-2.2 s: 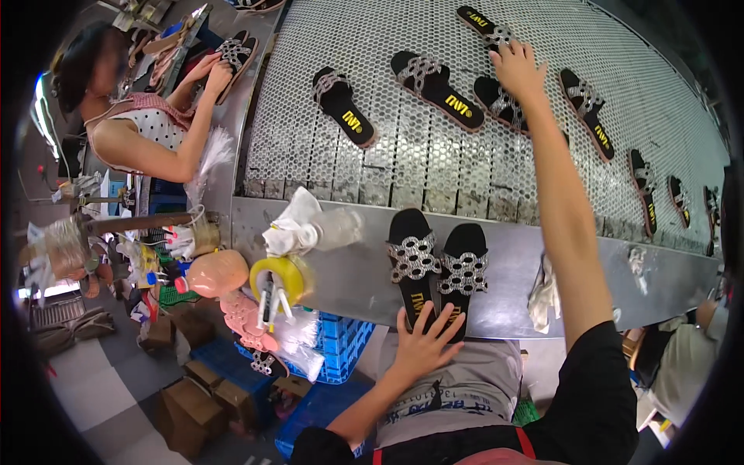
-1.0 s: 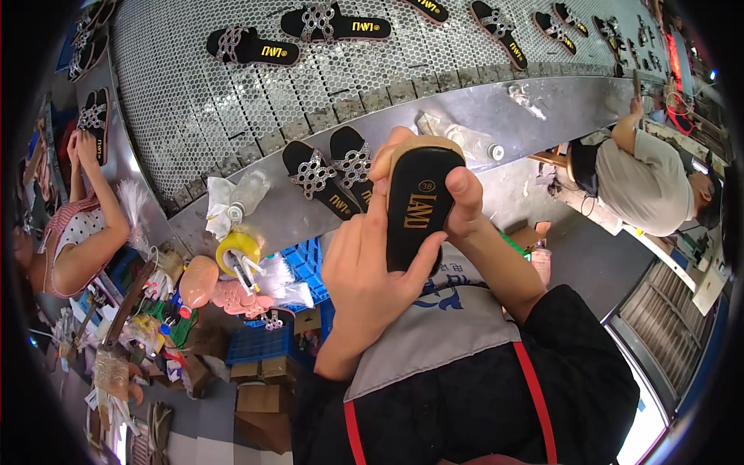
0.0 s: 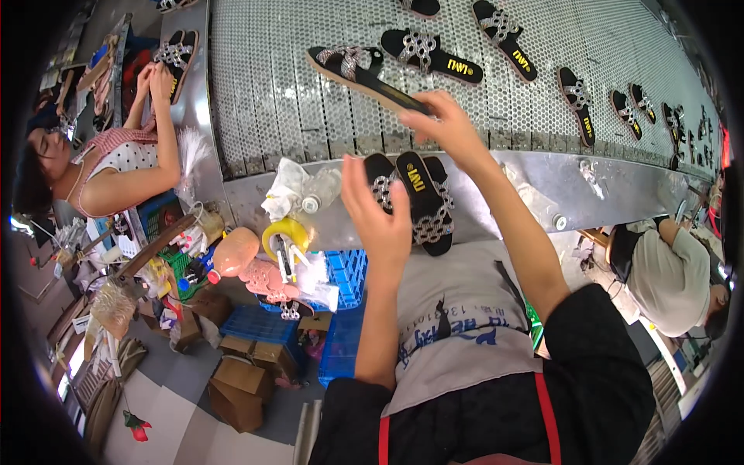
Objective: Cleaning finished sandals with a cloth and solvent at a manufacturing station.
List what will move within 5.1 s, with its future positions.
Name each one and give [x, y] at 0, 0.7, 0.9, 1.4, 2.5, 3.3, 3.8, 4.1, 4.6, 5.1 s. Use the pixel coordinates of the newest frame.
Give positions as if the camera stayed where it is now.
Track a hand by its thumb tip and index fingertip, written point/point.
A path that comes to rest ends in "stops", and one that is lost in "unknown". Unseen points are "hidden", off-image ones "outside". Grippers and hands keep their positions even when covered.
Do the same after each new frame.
black rhinestone sandal: [366, 79] [427, 252] [413, 266] [432, 225] [407, 221] stops
black rhinestone sandal: [431, 56] [431, 56] [431, 56] [431, 56] [424, 218] [423, 260] [404, 263] [414, 248] [419, 242] [371, 233]
left hand: [399, 187]/[361, 160] [397, 238]/[409, 159] [376, 253]/[411, 164] [426, 211]/[397, 167] [401, 184]/[385, 130] [348, 253]/[397, 160] [390, 233]/[380, 167] [407, 230]/[412, 165] [431, 225]/[408, 176] [396, 254]/[350, 222]
right hand: [394, 130]/[406, 104] [454, 322]/[463, 322] [454, 330]/[450, 338] [449, 291]/[467, 268] [444, 272]/[455, 238] [454, 292]/[450, 264] [455, 306]/[456, 276] [457, 316]/[466, 283] [458, 298]/[468, 267] [390, 269]/[388, 255]

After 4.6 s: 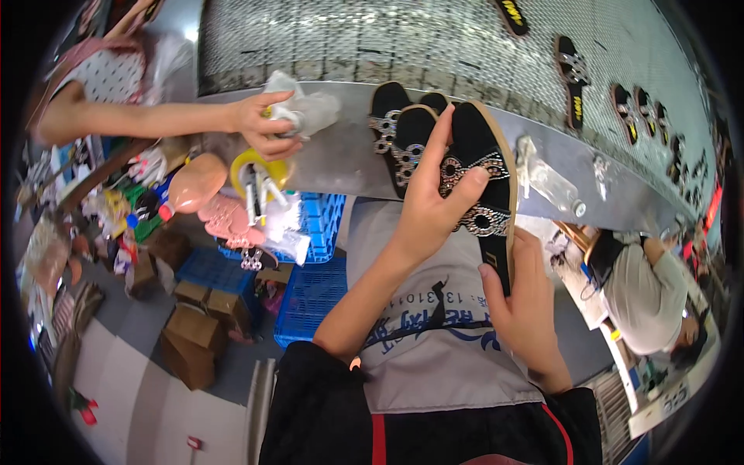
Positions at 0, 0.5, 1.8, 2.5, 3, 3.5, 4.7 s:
black rhinestone sandal: [482, 192] [392, 169] [359, 151] [366, 193] [392, 223] [398, 217] [443, 246]
clear plastic bottle: [312, 114] [312, 114] [194, 131] stops
left hand: [483, 175]/[454, 112] [408, 204]/[359, 154] [199, 115]/[167, 142] [340, 158]/[331, 126] [372, 184]/[361, 140] [378, 180]/[373, 155] [443, 204]/[454, 188]
right hand: [485, 272]/[504, 237] [388, 223]/[386, 206] [365, 188]/[370, 176] [402, 242]/[412, 230] [427, 275]/[437, 269] [416, 269]/[431, 254] [437, 242]/[454, 216]

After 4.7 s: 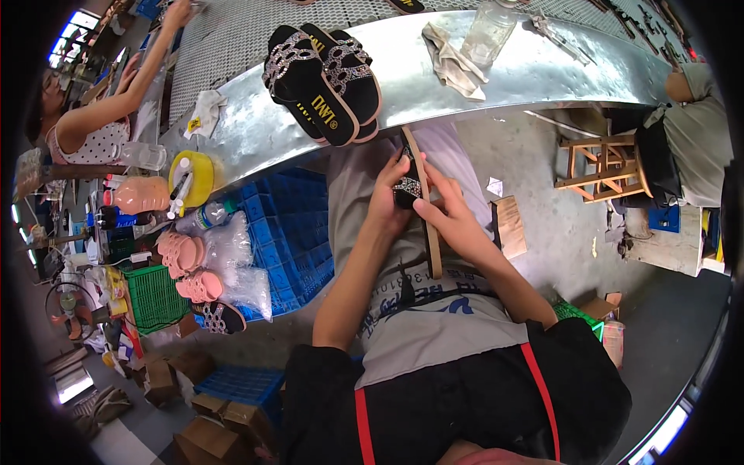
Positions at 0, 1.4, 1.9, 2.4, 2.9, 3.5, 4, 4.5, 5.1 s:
white cloth: [206, 113] [206, 113] [212, 89] [263, 100] [415, 117] [454, 106] [487, 124] [513, 127] [520, 131]
stained off-white rag: [452, 62] [452, 62] [452, 62] [452, 62] [452, 62] [452, 62] [452, 62] [452, 62] [353, 34]
small yellow tag: [194, 123] [194, 123] [198, 107] [208, 71] [195, 117] [190, 142] stops
left hand: [402, 158]/[413, 143] [301, 150]/[300, 149] [198, 93]/[198, 97] [217, 91]/[228, 78] [254, 104]/[252, 96] [290, 95]/[290, 73] [465, 97]/[473, 87] [488, 120]/[495, 119] [322, 53]/[319, 32]
right hand: [415, 207]/[423, 163] [449, 64]/[452, 49] [428, 77]/[423, 67] [307, 96]/[297, 55] [421, 120]/[421, 108] [458, 116]/[459, 109] [496, 122]/[473, 113] [527, 110]/[513, 103] [538, 109]/[533, 117]

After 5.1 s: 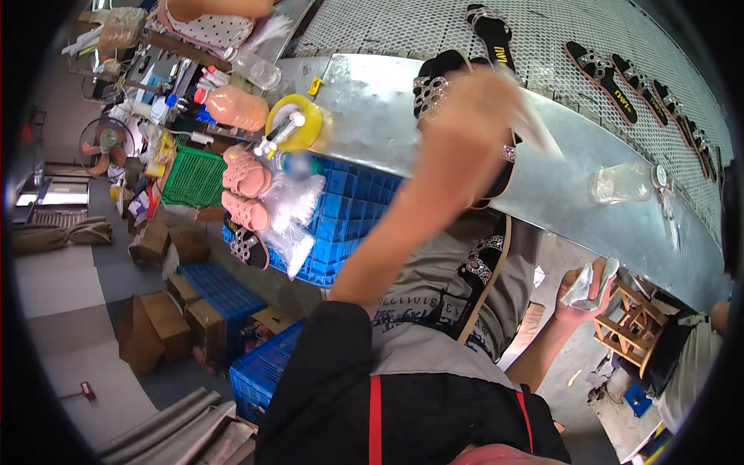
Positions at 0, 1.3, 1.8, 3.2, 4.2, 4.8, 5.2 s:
black rhinestone sandal: [439, 87] [438, 115] [460, 103] [468, 102] stops
white cloth: [588, 286] [535, 195] [540, 189] [618, 294] [617, 295] [560, 280] [506, 256]
stained off-white rag: [532, 120] [367, 76] stops
clear solvent bottle with white cap: [627, 183] [627, 183] [627, 183] [561, 291] [611, 214] [616, 222] [616, 222]
left hand: [498, 121]/[509, 101] [441, 153]/[404, 102] [475, 117]/[458, 72] [586, 307]/[595, 279] [608, 250]/[624, 174] [502, 222]/[500, 193] [496, 241]/[504, 231]
right hand: [613, 277]/[605, 283] [513, 193]/[521, 195] [518, 185]/[532, 189] [599, 290]/[600, 271] [609, 285]/[613, 270] [542, 288]/[544, 274] [498, 287]/[499, 265]

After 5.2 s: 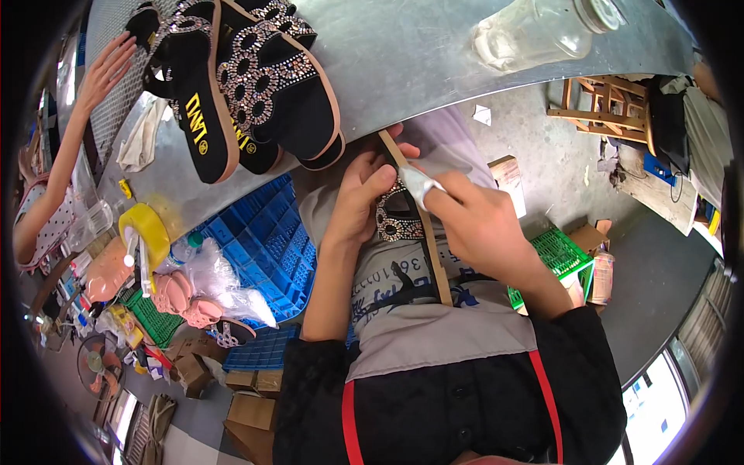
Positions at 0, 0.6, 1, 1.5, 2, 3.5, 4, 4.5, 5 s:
white cloth: [417, 184] [436, 180] [450, 203] [433, 180] [431, 168] [448, 180] [435, 163] [413, 148] [462, 139]
left hand: [393, 167]/[402, 131] [414, 175]/[402, 126] [420, 181]/[404, 129] [419, 175]/[408, 130] [417, 170]/[406, 122] [412, 169]/[408, 123] [410, 170]/[408, 121] [413, 168]/[407, 117] [404, 168]/[409, 122]
right hand: [441, 210]/[420, 191] [448, 221]/[433, 200] [457, 235]/[442, 210] [455, 225]/[433, 195] [457, 212]/[432, 185] [477, 208]/[445, 186] [463, 192]/[434, 172] [459, 166]/[421, 156] [463, 167]/[436, 137]

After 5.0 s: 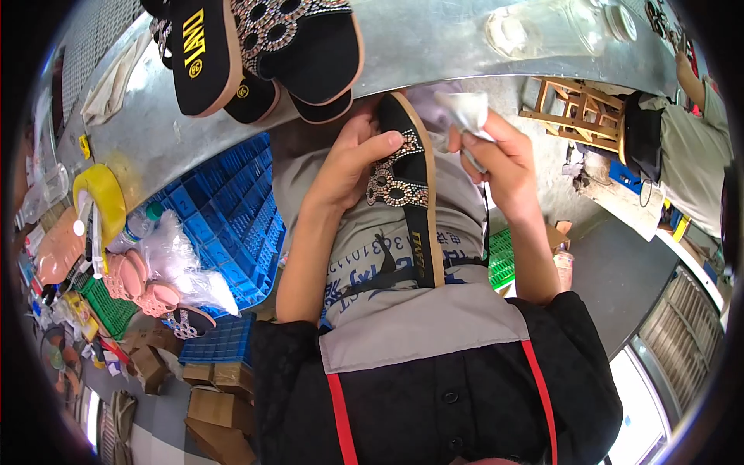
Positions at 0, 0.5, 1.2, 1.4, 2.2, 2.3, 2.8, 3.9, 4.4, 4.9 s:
black rhinestone sandal: [407, 186] [402, 187] [350, 225] [366, 222] [428, 212] [428, 212] [419, 217] [401, 201] [376, 218] [391, 310]
white cloth: [465, 116] [413, 127] [457, 159] [442, 165] [473, 179] [455, 170] [444, 184] [456, 233] [456, 211] [446, 232]
left hand: [403, 139]/[404, 97] [389, 134]/[399, 94] [292, 178]/[306, 119] [296, 156]/[339, 126] [423, 107]/[396, 122] [427, 110]/[396, 124] [397, 116]/[391, 123] [354, 103]/[375, 118] [308, 149]/[357, 109] [269, 302]/[352, 235]
right hand: [462, 144]/[439, 111] [441, 165]/[422, 142] [453, 170]/[436, 139] [437, 182]/[420, 161] [478, 203]/[463, 184] [471, 204]/[450, 187] [469, 228]/[447, 212] [473, 246]/[456, 242] [476, 222]/[454, 218] [449, 247]/[434, 249]

